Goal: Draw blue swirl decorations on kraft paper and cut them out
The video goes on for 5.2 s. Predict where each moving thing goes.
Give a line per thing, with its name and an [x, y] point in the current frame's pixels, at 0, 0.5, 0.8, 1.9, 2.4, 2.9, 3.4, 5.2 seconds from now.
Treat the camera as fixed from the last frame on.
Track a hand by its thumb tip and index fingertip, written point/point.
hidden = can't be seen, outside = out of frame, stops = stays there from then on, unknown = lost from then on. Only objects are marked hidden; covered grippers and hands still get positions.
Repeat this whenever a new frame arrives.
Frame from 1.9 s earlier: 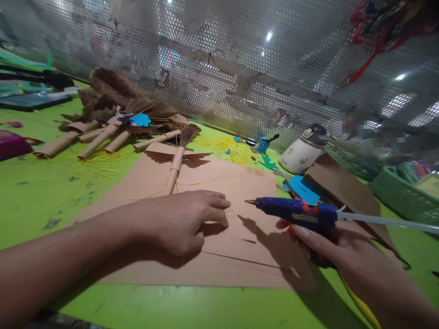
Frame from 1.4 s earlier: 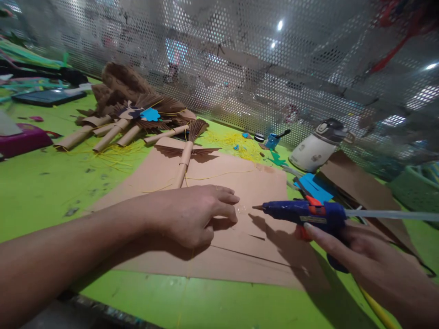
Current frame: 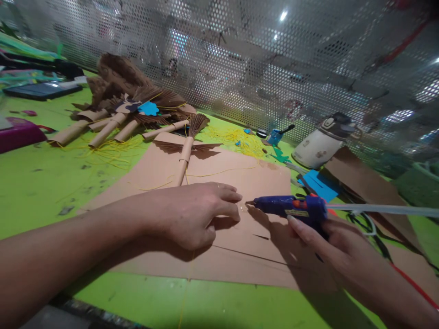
blue hot glue gun: [300, 208] [300, 208] [307, 209] [310, 213] [309, 211] [310, 213] [313, 215] hidden
left hand: [210, 225]/[231, 234] [209, 224]/[232, 231] [209, 223]/[233, 231] [208, 224]/[236, 229] stops
right hand: [287, 217]/[289, 240] [289, 220]/[285, 232] [296, 219]/[306, 248] [295, 220]/[304, 246] [298, 224]/[317, 259] [299, 226]/[324, 265] [304, 228]/[329, 267] unknown

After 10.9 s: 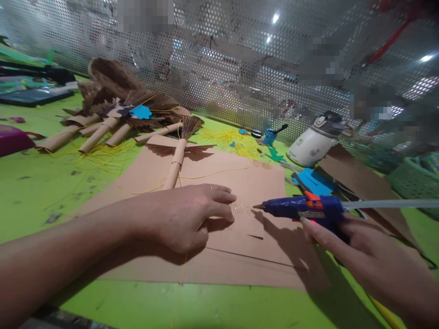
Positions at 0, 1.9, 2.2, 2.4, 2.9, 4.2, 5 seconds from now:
blue hot glue gun: [313, 209] [312, 209] [313, 208] [314, 207] [293, 207] [289, 208] [293, 207]
left hand: [203, 224]/[229, 232] [202, 226]/[229, 232] [201, 225]/[229, 231] [202, 226]/[229, 231] [201, 227]/[226, 233] [200, 226]/[217, 236] [201, 227]/[221, 236]

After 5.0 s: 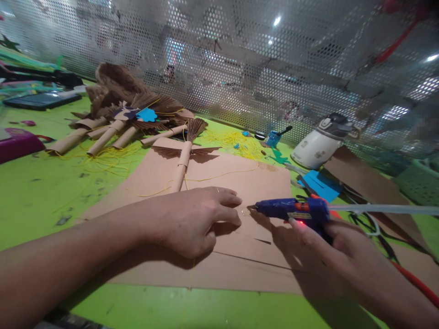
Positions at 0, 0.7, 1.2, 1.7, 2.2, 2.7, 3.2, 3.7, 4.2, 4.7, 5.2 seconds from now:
blue hot glue gun: [302, 210] [297, 209] [301, 210] [304, 212] [308, 214] [309, 217] [306, 218] [300, 213] [296, 210] [301, 215] [302, 216]
right hand: [291, 220]/[278, 221] [285, 221]/[276, 231] [290, 217]/[280, 231] [294, 222]/[285, 234] [296, 225]/[311, 261] [295, 225]/[320, 267] [293, 229]/[306, 262] [286, 226]/[284, 245] [283, 221]/[274, 224] [288, 225]/[275, 230] [285, 226]/[268, 221]

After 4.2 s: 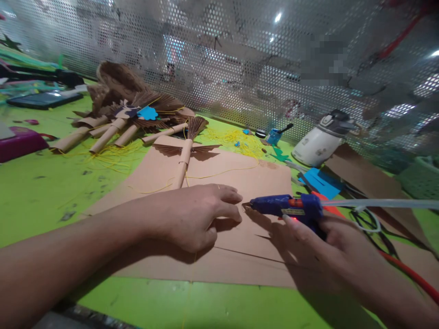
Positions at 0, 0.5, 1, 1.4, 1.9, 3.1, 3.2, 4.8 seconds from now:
right hand: [283, 217]/[274, 221] [288, 221]/[275, 227] [285, 222]/[268, 218] [283, 221]/[266, 213] [283, 215]/[269, 211] [287, 216]/[277, 216] [289, 215]/[278, 219] [286, 215]/[275, 218]

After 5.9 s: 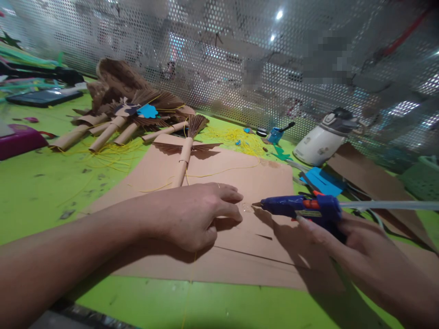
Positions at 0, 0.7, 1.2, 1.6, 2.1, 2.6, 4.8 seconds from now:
blue hot glue gun: [311, 208] [343, 198] [334, 203] [332, 207] [330, 206] [331, 201] [322, 217]
left hand: [211, 224]/[237, 232] [211, 223]/[239, 228] [206, 220]/[238, 222] [210, 220]/[239, 222] [207, 220]/[238, 222] [211, 214]/[230, 220] [207, 225]/[231, 233]
right hand: [302, 221]/[321, 256] [325, 206]/[317, 223] [328, 209]/[324, 228] [328, 215]/[320, 232] [324, 210]/[318, 233] [322, 205]/[318, 230] [313, 232]/[312, 240]

